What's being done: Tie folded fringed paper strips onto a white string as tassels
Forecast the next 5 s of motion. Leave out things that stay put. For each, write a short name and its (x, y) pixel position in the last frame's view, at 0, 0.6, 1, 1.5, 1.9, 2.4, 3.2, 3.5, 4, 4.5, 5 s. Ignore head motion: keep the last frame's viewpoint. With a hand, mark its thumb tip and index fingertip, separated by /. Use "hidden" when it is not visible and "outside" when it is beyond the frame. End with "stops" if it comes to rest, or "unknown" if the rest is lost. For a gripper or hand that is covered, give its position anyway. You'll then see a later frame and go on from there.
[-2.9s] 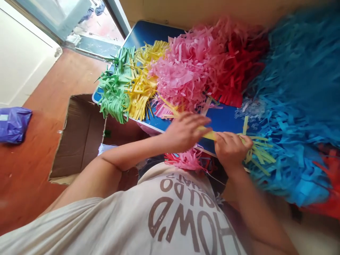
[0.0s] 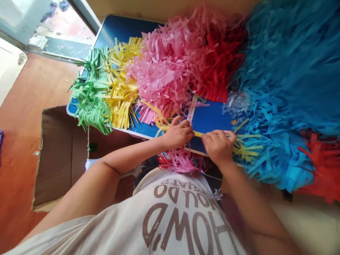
yellow fringed paper strip: (198, 134) (200, 136) (201, 134) (204, 134) (201, 135) (200, 135) (207, 133) (217, 150) (206, 156) (186, 154) (186, 165)
left hand: (192, 134)/(190, 136) (188, 131)/(184, 133) (194, 136)/(194, 136) (201, 132)/(197, 134) (190, 134)/(189, 134) (190, 130)/(186, 132) (203, 135)/(205, 136) (216, 153)/(216, 151) (214, 150)/(216, 146) (207, 127)/(201, 131) (216, 142)/(208, 144)
right hand: (205, 138)/(204, 139) (214, 137)/(217, 142) (210, 137)/(209, 138) (207, 134)/(207, 135) (214, 137)/(213, 140) (214, 134)/(216, 138) (210, 134)/(206, 136) (220, 155)/(218, 154) (215, 145)/(214, 148) (243, 121)/(239, 120) (241, 121)/(237, 120)

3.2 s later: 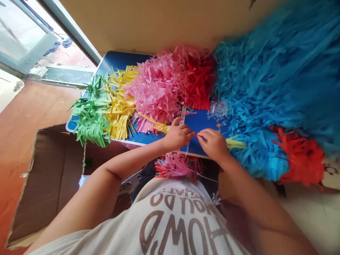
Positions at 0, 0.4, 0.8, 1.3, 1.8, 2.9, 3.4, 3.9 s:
yellow fringed paper strip: (196, 135) (202, 142) (195, 149) (179, 151) (181, 162) (180, 161) (181, 161) (179, 165)
left hand: (193, 136)/(195, 137) (201, 144)/(202, 143) (200, 143)/(201, 140) (192, 126)/(189, 131) (202, 138)/(197, 142) (197, 138)/(198, 141) (197, 142)/(199, 144) (198, 147)/(200, 147)
right hand: (198, 135)/(196, 137) (204, 144)/(205, 147) (200, 139)/(201, 142) (226, 123)/(222, 123) (225, 123)/(222, 123) (204, 141)/(205, 138) (202, 144)/(205, 141) (201, 148)/(205, 144)

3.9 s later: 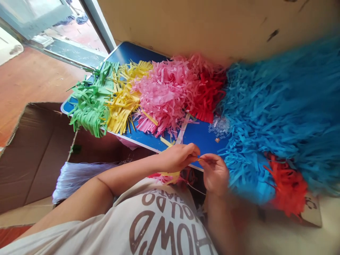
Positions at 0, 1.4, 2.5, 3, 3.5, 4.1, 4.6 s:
yellow fringed paper strip: (174, 172) (173, 173) (175, 188) (164, 157) (177, 170) (182, 174) (182, 174)
white string: (197, 189) (197, 189) (205, 193) (209, 185) (213, 177) (197, 160) (196, 161)
left hand: (198, 159)/(199, 158) (201, 161)/(201, 161) (222, 212)/(212, 208) (196, 159)/(185, 155) (201, 167)/(197, 164) (196, 159)/(191, 156) (198, 160)/(193, 158)
right hand: (199, 159)/(203, 156) (203, 163)/(207, 159) (208, 194)/(206, 193) unknown

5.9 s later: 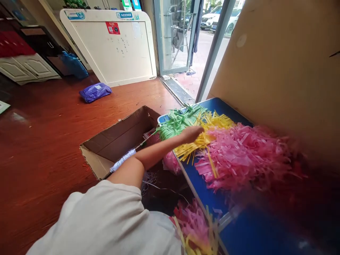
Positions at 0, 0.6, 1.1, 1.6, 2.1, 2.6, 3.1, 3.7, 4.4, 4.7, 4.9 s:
green fringed paper strip: hidden hidden (183, 120) (184, 118) (185, 117) (195, 102) (215, 72) (277, 210) (262, 251) (258, 241) (268, 248)
left hand: (200, 135)/(203, 134) (183, 129)/(182, 127) (181, 115)/(184, 114) (179, 118)/(180, 115) (182, 113)/(182, 114) unknown

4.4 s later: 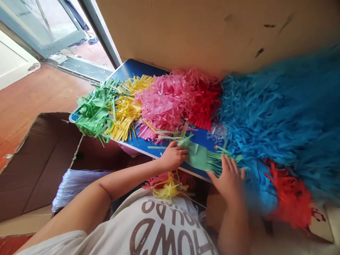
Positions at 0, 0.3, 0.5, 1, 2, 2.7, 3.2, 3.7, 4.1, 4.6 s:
left hand: (186, 157)/(187, 158) (174, 148)/(177, 149) (180, 155)/(189, 147) (163, 144)/(167, 135) (191, 166)/(195, 149) (189, 149)/(184, 149) (189, 147)/(184, 147) (190, 158)/(189, 155) (191, 151)/(188, 153) (189, 147)/(183, 149)
right hand: (205, 167)/(217, 154) (202, 164)/(198, 162) (203, 165)/(198, 160) (203, 167)/(196, 160) (205, 163)/(202, 161) (204, 153)/(205, 157) (204, 154)/(205, 156) (203, 163)/(201, 161) (204, 160)/(202, 156) (206, 152)/(209, 159)

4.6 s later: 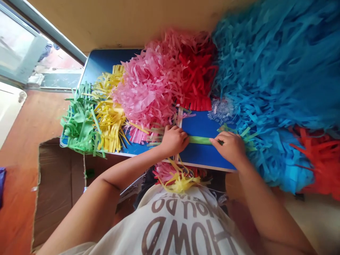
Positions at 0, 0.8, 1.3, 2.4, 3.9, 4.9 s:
green fringed paper strip: (199, 140) (200, 139) (196, 142) (199, 143) (196, 142) (197, 162)
left hand: (189, 139)/(183, 141) (192, 142)/(191, 142) (190, 142)/(189, 143) (185, 139)/(186, 137) (184, 140)/(183, 139) (190, 154)/(193, 149)
right hand: (211, 138)/(215, 145) (206, 141)/(205, 144) (205, 142)/(202, 146) (214, 142)/(217, 145) (208, 139)/(212, 144) (194, 157)/(194, 156)

